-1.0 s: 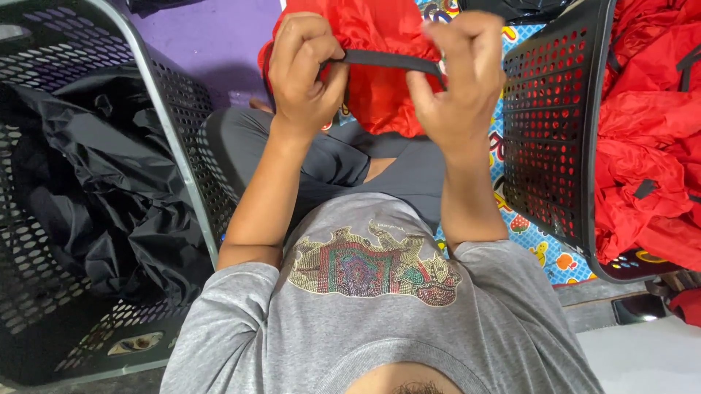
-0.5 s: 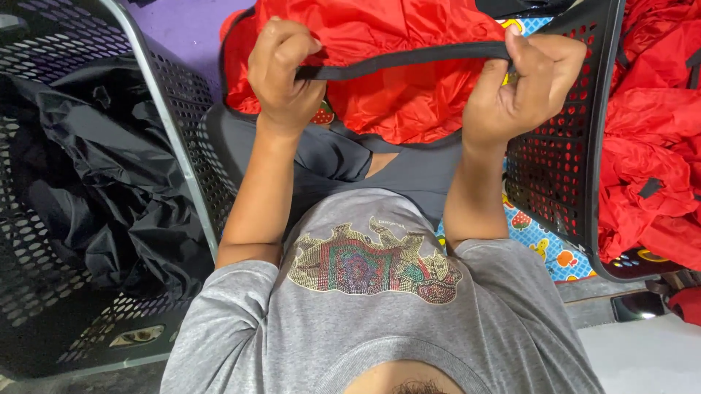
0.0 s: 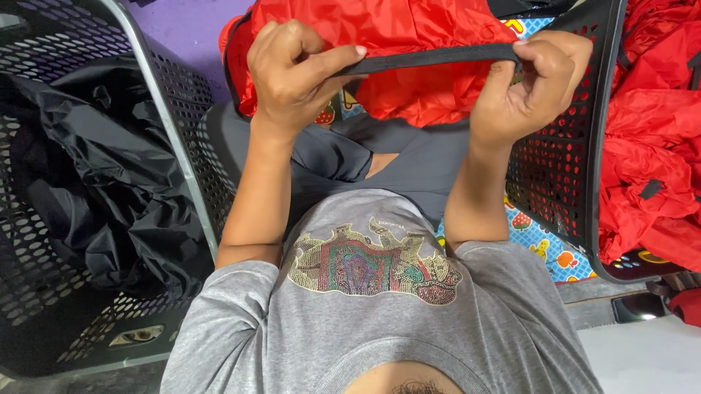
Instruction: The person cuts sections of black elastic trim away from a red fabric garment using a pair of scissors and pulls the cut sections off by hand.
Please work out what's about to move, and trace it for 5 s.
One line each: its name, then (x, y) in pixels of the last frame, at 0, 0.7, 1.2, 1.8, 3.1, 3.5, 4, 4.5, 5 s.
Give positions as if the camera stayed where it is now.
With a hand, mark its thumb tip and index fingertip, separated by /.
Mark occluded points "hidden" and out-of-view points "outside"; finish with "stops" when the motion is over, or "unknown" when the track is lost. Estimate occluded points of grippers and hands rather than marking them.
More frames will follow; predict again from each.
red fabric garment with black elastic trim: (389, 53) (378, 55) (389, 58) (388, 107) (372, 113) (371, 103) (371, 102) (372, 96) (373, 97)
left hand: (365, 70)/(355, 49) (344, 58)/(347, 70) (363, 73)/(368, 67) (334, 79)/(368, 73) (381, 85)/(380, 74) (381, 90)/(385, 78) (382, 89)/(386, 79) (382, 88)/(387, 79) (389, 85)/(391, 78)
right hand: (504, 52)/(517, 50) (423, 74)/(415, 67) (428, 68)/(428, 57) (429, 64)/(424, 73) (393, 66)/(400, 64) (400, 59)/(402, 62) (394, 65)/(398, 66) (404, 58)/(408, 63) (387, 67)/(392, 67)

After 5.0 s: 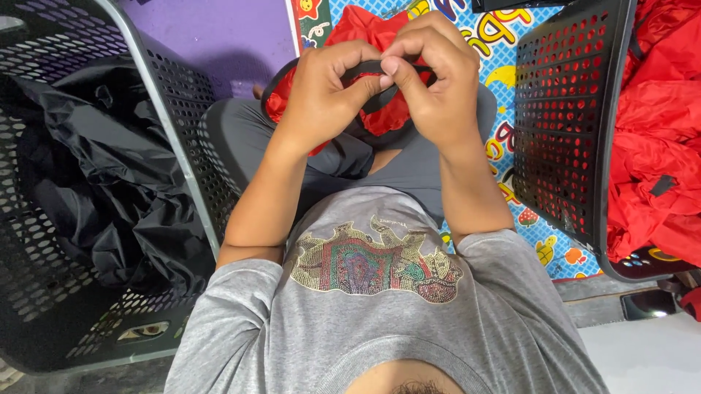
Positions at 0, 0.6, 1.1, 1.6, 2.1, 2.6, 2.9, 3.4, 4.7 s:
red fabric garment with black elastic trim: (370, 93) (386, 99) (356, 66) (354, 63) (338, 53) (325, 50) (304, 40) (307, 34) (341, 51)
pink-handled scissors: (423, 39) (423, 39) (423, 39) (423, 39) (418, 52) hidden (369, 74) (377, 91) (390, 95)
left hand: (386, 81)/(388, 74) (375, 70)/(381, 61) (343, 48)/(334, 35) (345, 49)/(333, 51) (328, 38)/(316, 33) (318, 39)/(310, 20) (333, 44)/(332, 30) (332, 60)/(336, 40) (345, 59)/(345, 39)
right hand: (384, 62)/(389, 62) (454, 46)/(465, 30) (490, 85)/(503, 68) (460, 77)/(465, 62) (467, 75)/(463, 66) (475, 77)/(482, 55) (411, 153)/(431, 110) (402, 156)/(422, 124) (407, 155)/(429, 128)

